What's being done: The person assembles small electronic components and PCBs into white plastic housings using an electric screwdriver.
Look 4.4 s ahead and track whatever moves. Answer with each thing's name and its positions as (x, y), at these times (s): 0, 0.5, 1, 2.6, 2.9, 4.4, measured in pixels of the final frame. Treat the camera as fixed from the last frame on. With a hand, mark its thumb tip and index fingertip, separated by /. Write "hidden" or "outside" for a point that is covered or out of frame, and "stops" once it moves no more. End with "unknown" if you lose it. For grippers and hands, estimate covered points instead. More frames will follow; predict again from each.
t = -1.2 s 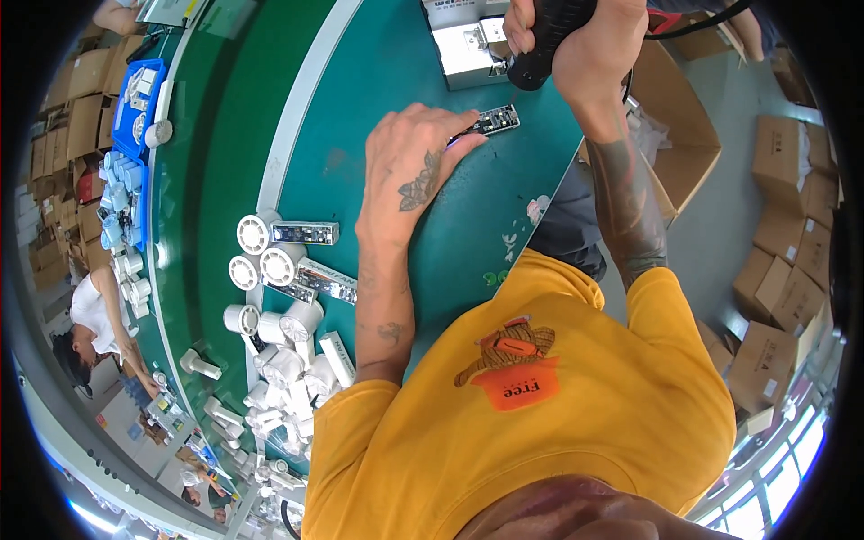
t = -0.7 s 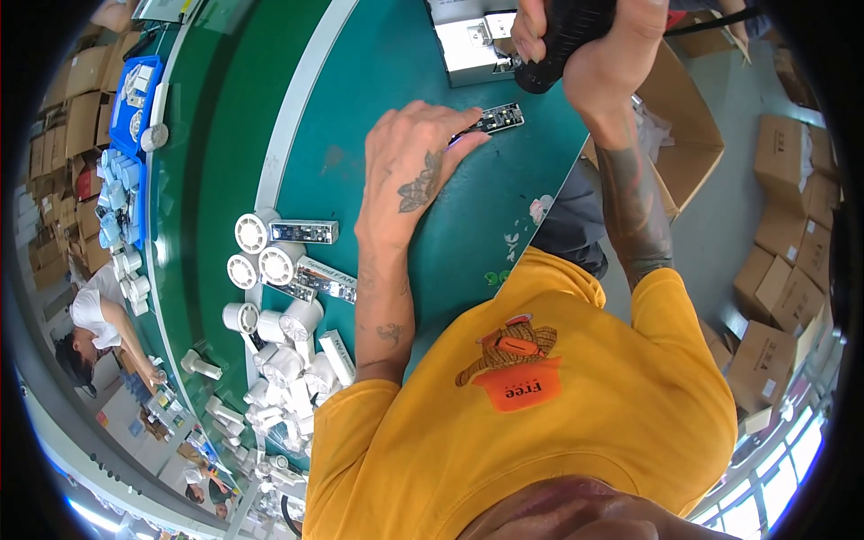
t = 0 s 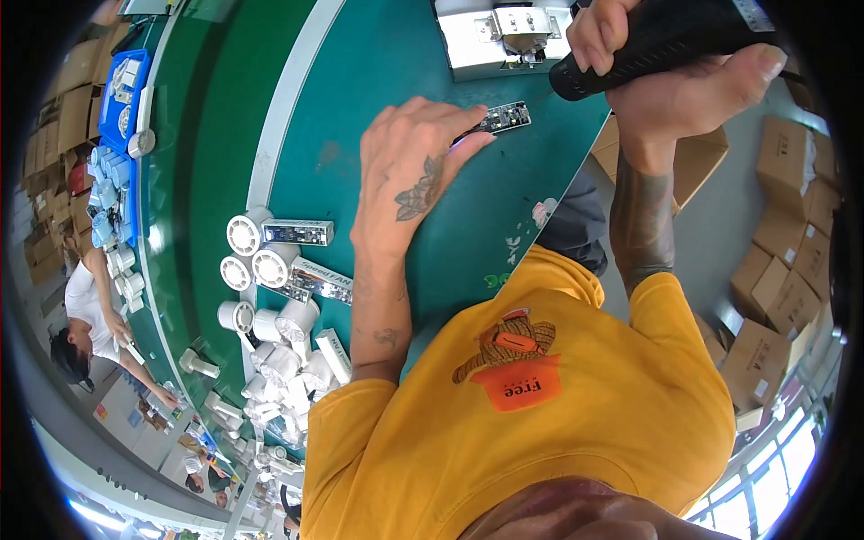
black electric screwdriver: (655, 38) (631, 33) (673, 52) (571, 42) (574, 11) (691, 110)
white handheld fan with exposed circuit board: (483, 124) (488, 124) (492, 124) (446, 176) (489, 175) (282, 222)
right hand: (737, 52)/outside (756, 34)/outside (704, 116)/(683, 44) (757, 96)/outside unknown

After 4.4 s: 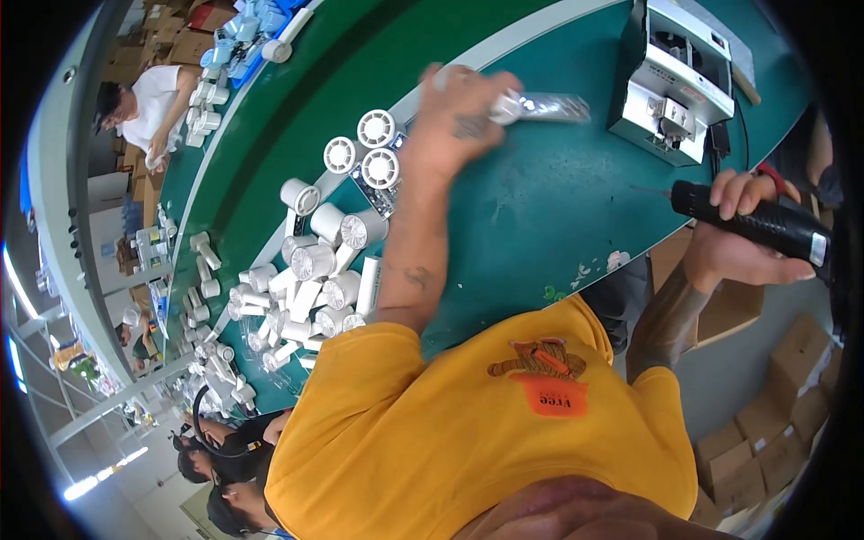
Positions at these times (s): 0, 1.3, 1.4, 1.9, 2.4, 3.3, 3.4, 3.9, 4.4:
black electric screwdriver: (756, 221) (737, 143) (732, 148) (754, 162) (704, 113) (762, 172) (770, 159) (701, 122) (683, 115)
white handheld fan with exposed circuit board: (527, 107) outside stops
white handheld fan with exposed circuit board: (383, 132) (619, 160) (620, 162) (606, 161) (602, 159) (603, 158) (606, 163) (619, 169) (615, 171)
left hand: (498, 126)/(511, 89) (609, 175)/(612, 155) (613, 175)/(613, 154) (609, 165)/(606, 151) (544, 101)/(584, 139) (547, 101)/(585, 142) (554, 107)/(589, 146) (573, 114)/(605, 153) (574, 114)/(606, 153)
right hand: (803, 303)/(782, 179) (756, 97)/(744, 101) (754, 105)/(742, 106) (724, 133)/(713, 129) (753, 41)/(743, 49) (745, 143)/(727, 133) (757, 118)/(737, 110) (719, 68)/(700, 92) (691, 62)/(678, 86)

